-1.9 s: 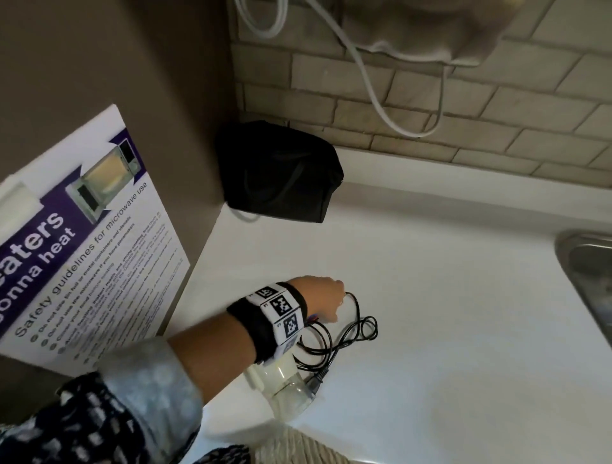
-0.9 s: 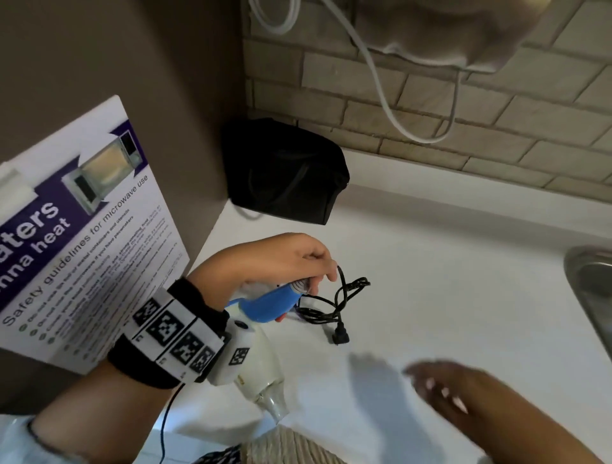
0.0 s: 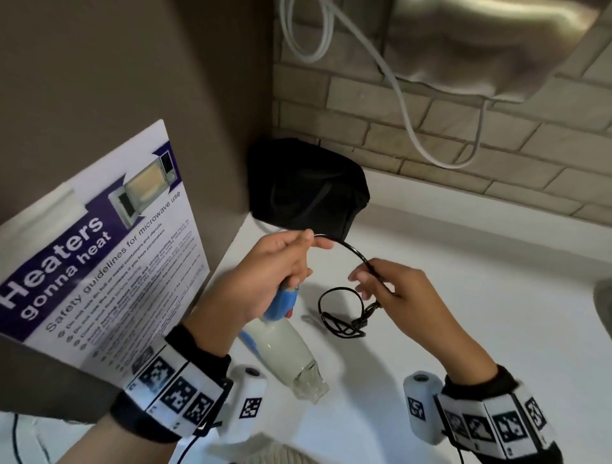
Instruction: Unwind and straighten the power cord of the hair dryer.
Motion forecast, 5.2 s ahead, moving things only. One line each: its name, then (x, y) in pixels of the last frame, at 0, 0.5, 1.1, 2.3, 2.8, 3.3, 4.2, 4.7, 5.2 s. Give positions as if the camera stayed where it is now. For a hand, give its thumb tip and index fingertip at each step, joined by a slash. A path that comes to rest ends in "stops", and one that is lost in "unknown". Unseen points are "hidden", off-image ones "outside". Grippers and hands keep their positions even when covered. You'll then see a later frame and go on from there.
white and blue hair dryer: (277, 346) (302, 383) (306, 392) (315, 393) stops
black power cord with plug: (346, 308) (328, 299) (352, 288) (340, 289) (324, 274) (326, 288) (310, 282) (355, 297) (336, 275)
left hand: (308, 235)/(319, 256) (274, 242)/(286, 250) (237, 289)/(241, 289) (270, 265)/(284, 277) (241, 264)/(247, 268) (305, 293)/(317, 301) (238, 278)/(249, 284) (329, 285)/(344, 286) (289, 243)/(303, 253)
right hand: (361, 273)/(353, 282) (336, 248)/(325, 263) (359, 282)/(359, 299) (341, 276)/(347, 292) (357, 278)/(364, 294) (348, 295)/(339, 298) (360, 293)/(363, 305) (362, 283)/(352, 295) (357, 271)/(345, 280)

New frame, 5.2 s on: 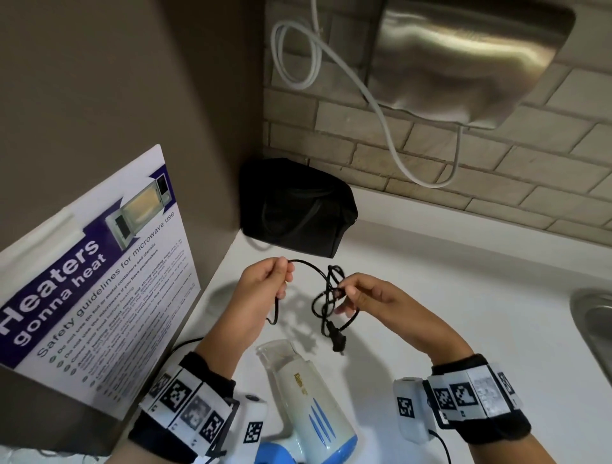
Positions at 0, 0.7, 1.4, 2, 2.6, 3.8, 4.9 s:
black power cord with plug: (328, 292) (326, 289) (308, 276) (314, 280) (318, 269) (298, 280) (296, 289)
left hand: (282, 260)/(295, 270) (294, 263)/(305, 284) (244, 248)/(259, 261) (290, 258)/(307, 271) (246, 249)/(263, 258) (283, 265)/(299, 277) (227, 288)/(220, 291)
right hand: (348, 288)/(337, 296) (358, 281)/(348, 292) (379, 283)/(371, 293) (321, 286)/(317, 285) (370, 273)/(361, 267) (311, 276)/(286, 261) (371, 296)/(371, 305)

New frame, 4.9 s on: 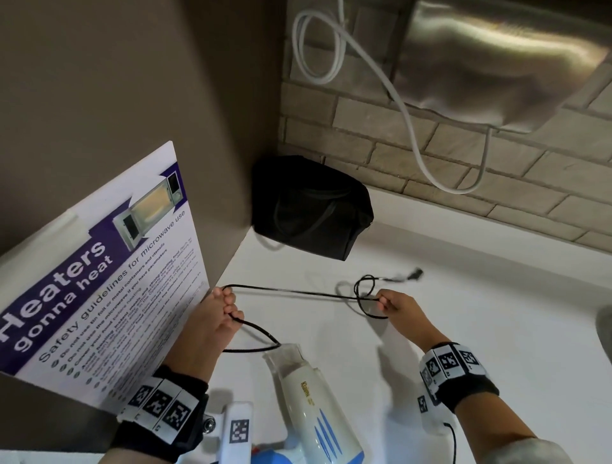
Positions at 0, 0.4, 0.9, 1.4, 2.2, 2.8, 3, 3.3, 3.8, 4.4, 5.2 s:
black power cord with plug: (306, 293) (311, 295) (318, 263) (345, 298) (304, 292) (316, 289) (317, 292) (309, 287) (309, 285) (305, 273) (330, 287)
left hand: (236, 288)/(228, 291) (217, 307)/(214, 299) (255, 300)/(251, 292) (322, 304)/(337, 313) (258, 294)/(281, 296) (292, 282)/(306, 289) (309, 288)/(316, 289) (307, 285)/(313, 285) (320, 286)/(316, 276) (315, 277)/(313, 272) (327, 288)/(339, 286)
right hand: (383, 303)/(383, 312) (408, 305)/(405, 314) (415, 297)/(400, 303) (368, 302)/(365, 318) (362, 293)/(354, 310) (381, 310)/(390, 332) (380, 309)/(372, 319) (363, 322)/(350, 314) (361, 303)/(357, 313) (364, 308)/(367, 299) (345, 317)/(356, 292)

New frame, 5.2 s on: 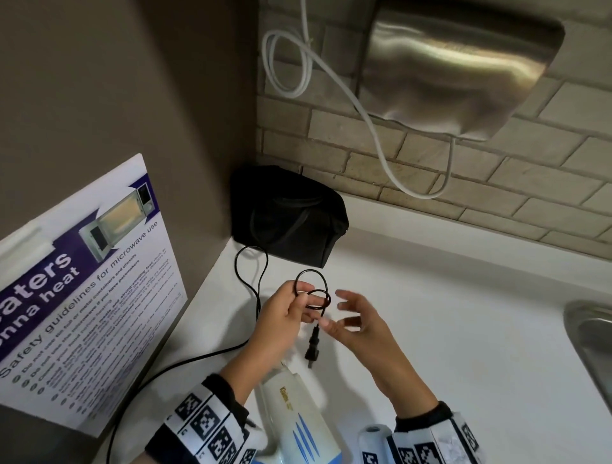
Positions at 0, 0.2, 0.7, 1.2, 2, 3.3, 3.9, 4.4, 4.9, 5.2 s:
black power cord with plug: (306, 292) (300, 284) (300, 290) (303, 283) (316, 299) (256, 287) (282, 285) (292, 285) (314, 314) (306, 323)
left hand: (303, 293)/(315, 291) (298, 286)/(307, 284) (304, 299)/(305, 298) (318, 304)/(323, 298) (323, 318)/(329, 324) (307, 297)/(323, 302) (237, 277)/(253, 278) (254, 282)/(261, 277) (276, 308)/(279, 298) (250, 320)/(256, 316)
right hand: (320, 320)/(331, 296) (315, 343)/(320, 347) (340, 321)/(328, 310) (339, 306)/(338, 299) (359, 284)/(341, 289) (322, 301)/(304, 303) (373, 333)/(360, 333) (386, 316)/(378, 317) (396, 335)/(396, 339) (395, 342)/(401, 341)

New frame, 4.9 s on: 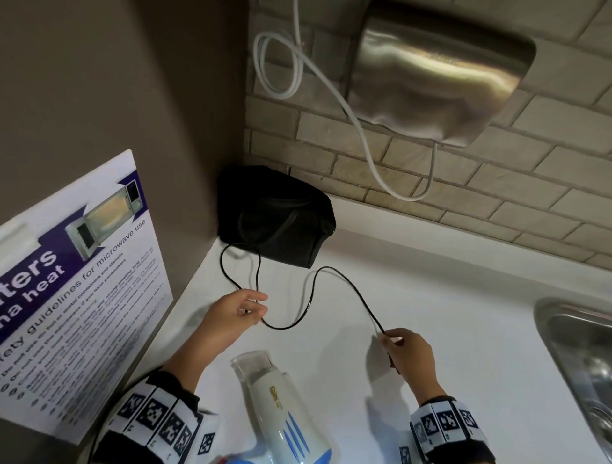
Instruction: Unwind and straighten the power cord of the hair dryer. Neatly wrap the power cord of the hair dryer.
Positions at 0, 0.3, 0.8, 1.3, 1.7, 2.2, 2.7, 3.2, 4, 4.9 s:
white and blue hair dryer: (285, 424) (285, 424) (285, 424) (285, 424) (296, 429) (306, 437) (297, 438) (296, 430) (300, 428) (303, 414)
black power cord with plug: (301, 314) (293, 323) (266, 320) (273, 294) (276, 295) (281, 290) (282, 313) (281, 318) (275, 330) (259, 301)
left hand: (265, 307)/(268, 298) (238, 320)/(245, 316) (154, 383)/(183, 380) (232, 339)/(247, 341) (219, 327)/(227, 320) (227, 299)/(239, 307) (238, 278)/(252, 248) (213, 261)/(234, 248) (220, 269)/(239, 258) (277, 274)/(295, 239)
right hand: (381, 333)/(381, 337) (380, 340)/(386, 339) (313, 339)/(309, 321) (262, 346)/(247, 313) (305, 297)/(296, 306) (310, 301)/(306, 310) (286, 330)/(278, 329) (291, 330)/(280, 331) (299, 338)/(284, 345) (268, 299)/(262, 300)

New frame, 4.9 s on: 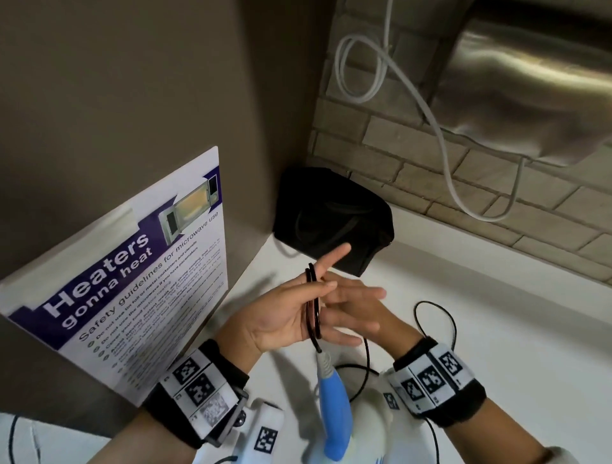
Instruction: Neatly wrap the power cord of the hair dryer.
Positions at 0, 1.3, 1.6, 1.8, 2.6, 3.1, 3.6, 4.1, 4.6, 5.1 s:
white and blue hair dryer: (354, 435) (353, 438) (359, 438) (360, 438) (352, 439) (357, 446) (357, 442) (359, 442) (345, 436) (340, 439)
black power cord with plug: (314, 306) (316, 309) (324, 314) (317, 300) (306, 301) (323, 319) (319, 319) (327, 316) (300, 300) (302, 304)
left hand: (337, 282)/(359, 249) (330, 285)/(354, 303) (351, 311)/(383, 304) (344, 305)/(369, 266) (325, 285)/(329, 254) (348, 310)/(373, 323) (345, 293)/(369, 311) (345, 284)/(371, 296) (305, 269)/(315, 255) (315, 276)/(330, 270)
right hand: (321, 305)/(315, 305) (342, 258)/(341, 264) (324, 290)/(320, 293) unknown

